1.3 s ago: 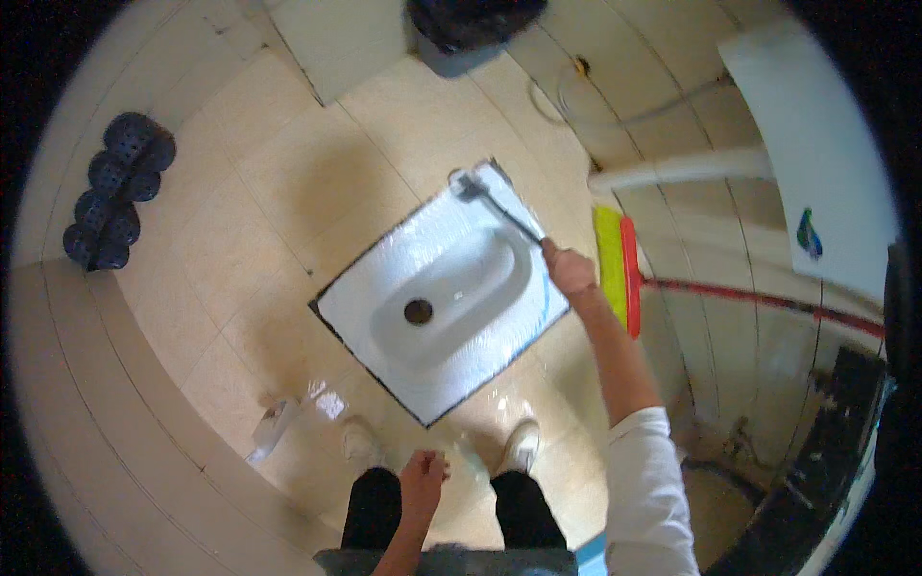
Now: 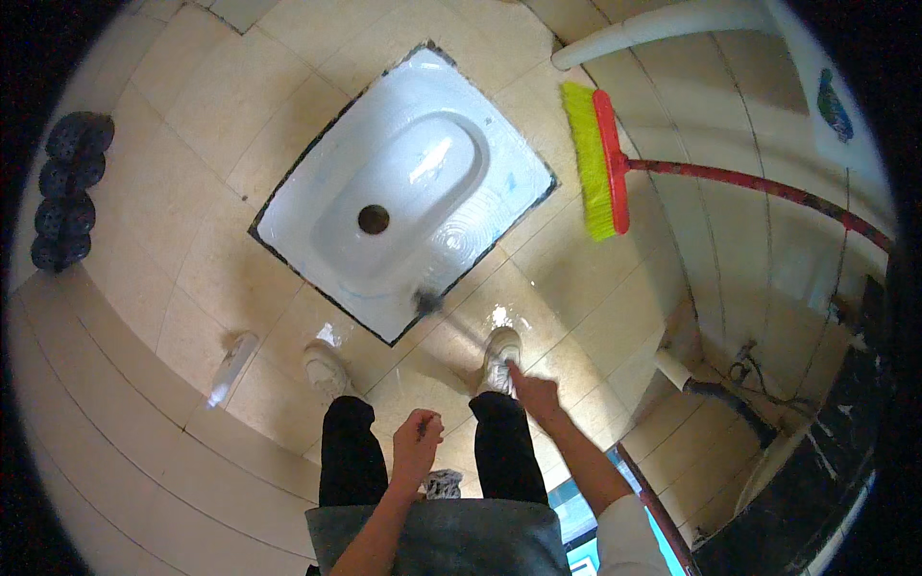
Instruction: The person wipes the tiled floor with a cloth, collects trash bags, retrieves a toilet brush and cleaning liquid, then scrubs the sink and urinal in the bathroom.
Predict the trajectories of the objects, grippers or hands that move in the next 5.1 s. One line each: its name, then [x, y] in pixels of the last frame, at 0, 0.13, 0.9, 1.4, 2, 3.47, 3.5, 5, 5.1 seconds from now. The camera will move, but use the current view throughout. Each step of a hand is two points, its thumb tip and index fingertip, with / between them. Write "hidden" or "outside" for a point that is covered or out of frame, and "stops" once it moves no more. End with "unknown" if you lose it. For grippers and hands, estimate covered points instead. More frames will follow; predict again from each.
grey toilet brush: [461, 328] [506, 244] [451, 335] [531, 273] [463, 158] [403, 140] [399, 156] [451, 351] [421, 326]
left hand: [436, 420]/[437, 419] [437, 422]/[438, 420] [426, 423]/[427, 422] [424, 426]/[426, 424] [413, 421]/[415, 417] [412, 411]/[414, 409] [412, 412]/[414, 410] [403, 406]/[406, 405] [414, 410]/[414, 409]
right hand: [511, 366]/[507, 351] [519, 349]/[522, 334] [507, 384]/[500, 357] [560, 320]/[568, 317] [516, 232]/[525, 231] [460, 186]/[476, 187] [456, 193]/[473, 191] [492, 400]/[502, 385] [464, 381]/[471, 365]

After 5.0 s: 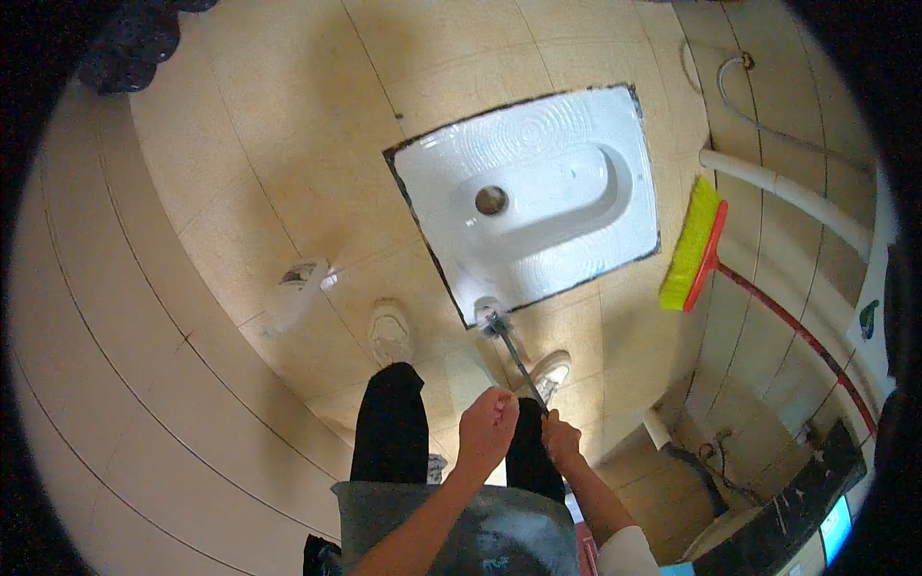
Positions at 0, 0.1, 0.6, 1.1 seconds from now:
grey toilet brush: [513, 353] [502, 321] [476, 277] [476, 340]
right hand: [537, 409]/[547, 399] [526, 385]/[535, 374] [509, 358]/[514, 353] [517, 397]/[522, 394]

